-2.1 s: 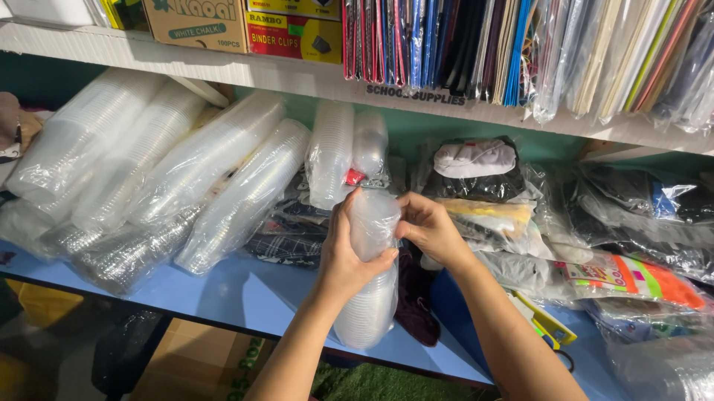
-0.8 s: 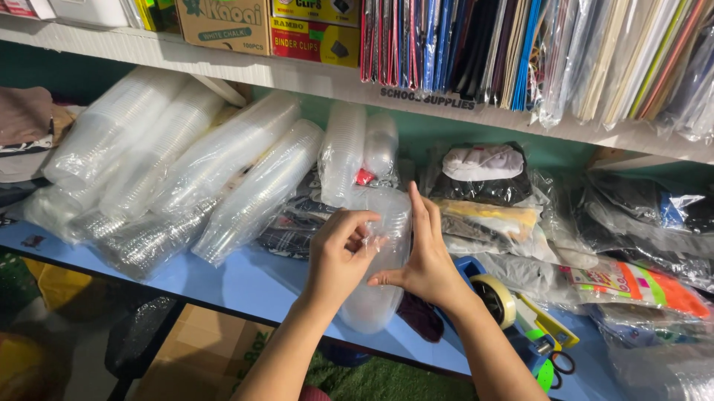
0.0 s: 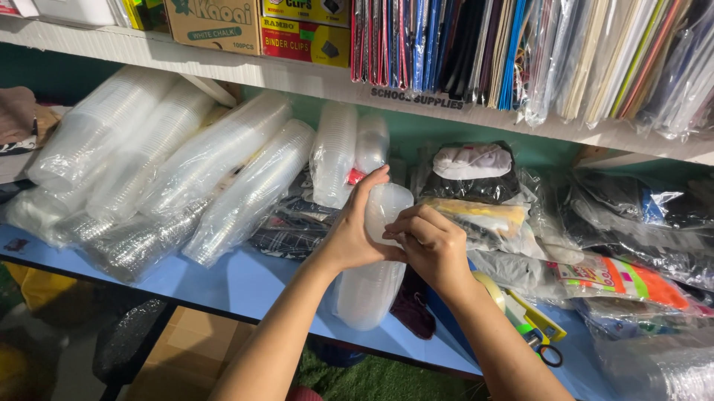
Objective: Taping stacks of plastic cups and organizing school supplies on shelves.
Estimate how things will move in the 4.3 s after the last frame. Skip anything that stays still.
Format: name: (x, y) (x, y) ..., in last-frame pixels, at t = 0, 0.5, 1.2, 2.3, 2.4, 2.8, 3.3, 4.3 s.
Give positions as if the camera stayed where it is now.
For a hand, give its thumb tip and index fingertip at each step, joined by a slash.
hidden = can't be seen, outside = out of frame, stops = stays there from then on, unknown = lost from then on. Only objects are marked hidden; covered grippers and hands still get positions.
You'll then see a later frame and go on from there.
stack of clear plastic cups in a plastic sleeve: (373, 258) (379, 259) stops
left hand: (407, 253)/(387, 168) (403, 243)/(402, 193) (420, 241)/(401, 200) (413, 232)/(415, 204) (411, 232)/(414, 204) (416, 227)/(408, 207) (420, 223)/(403, 204) (420, 237)/(405, 203)
right hand: (396, 226)/(389, 232) (406, 229)/(397, 237) (408, 239)/(417, 224) (414, 234)/(417, 238) (414, 233)/(416, 237) (425, 223)/(419, 228) (426, 220)/(423, 219) (424, 230)/(425, 241)

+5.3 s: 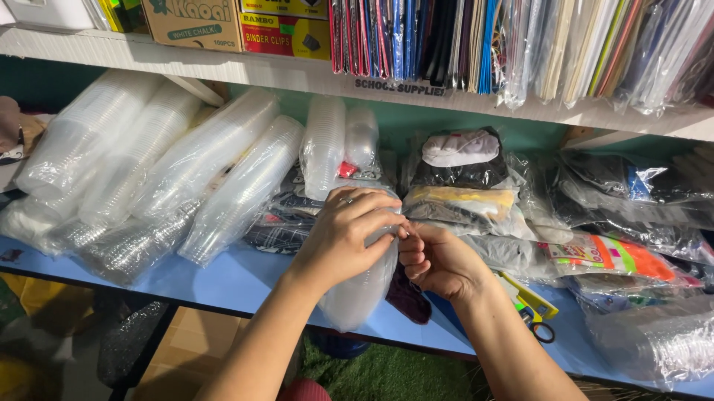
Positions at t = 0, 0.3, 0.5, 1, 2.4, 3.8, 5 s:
left hand: (392, 231)/(401, 225) (393, 224)/(397, 228) (396, 234)/(400, 227) (394, 227)/(401, 223) (372, 228)/(350, 198) (391, 235)/(367, 205) (380, 235)/(359, 195)
right hand: (404, 217)/(406, 232) (405, 220)/(407, 232) (407, 222)/(409, 231) (403, 221)/(402, 231) (379, 228)/(377, 243) (511, 302)/(520, 307) (531, 350)/(528, 353)

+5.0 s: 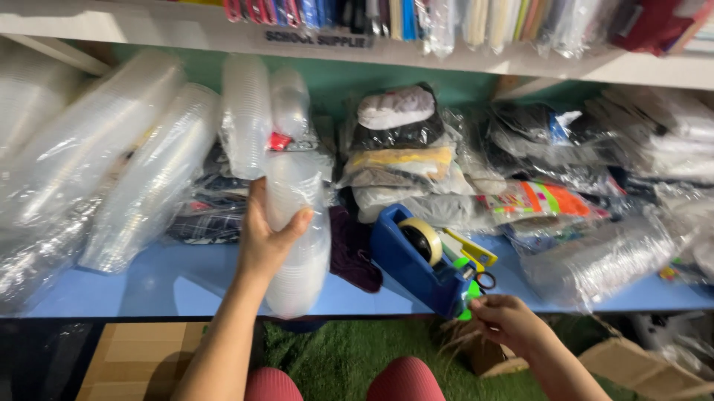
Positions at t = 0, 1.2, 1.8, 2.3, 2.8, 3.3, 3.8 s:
stack of clear plastic cups in a plastic sleeve: (298, 237) (291, 235) (290, 233) (288, 243) (289, 236) (327, 266) (309, 299)
left hand: (312, 216)/(285, 173) (322, 212)/(285, 167) (315, 210)/(278, 167) (300, 206)/(284, 169) (270, 230)/(243, 177) (261, 335)/(254, 294) (230, 340)/(227, 308)
right hand: (475, 305)/(472, 308) (309, 208)/(319, 205) (310, 195)/(334, 193) (302, 208)/(319, 185) (301, 279)/(321, 201) (333, 314)/(312, 266) (380, 260)/(384, 210)

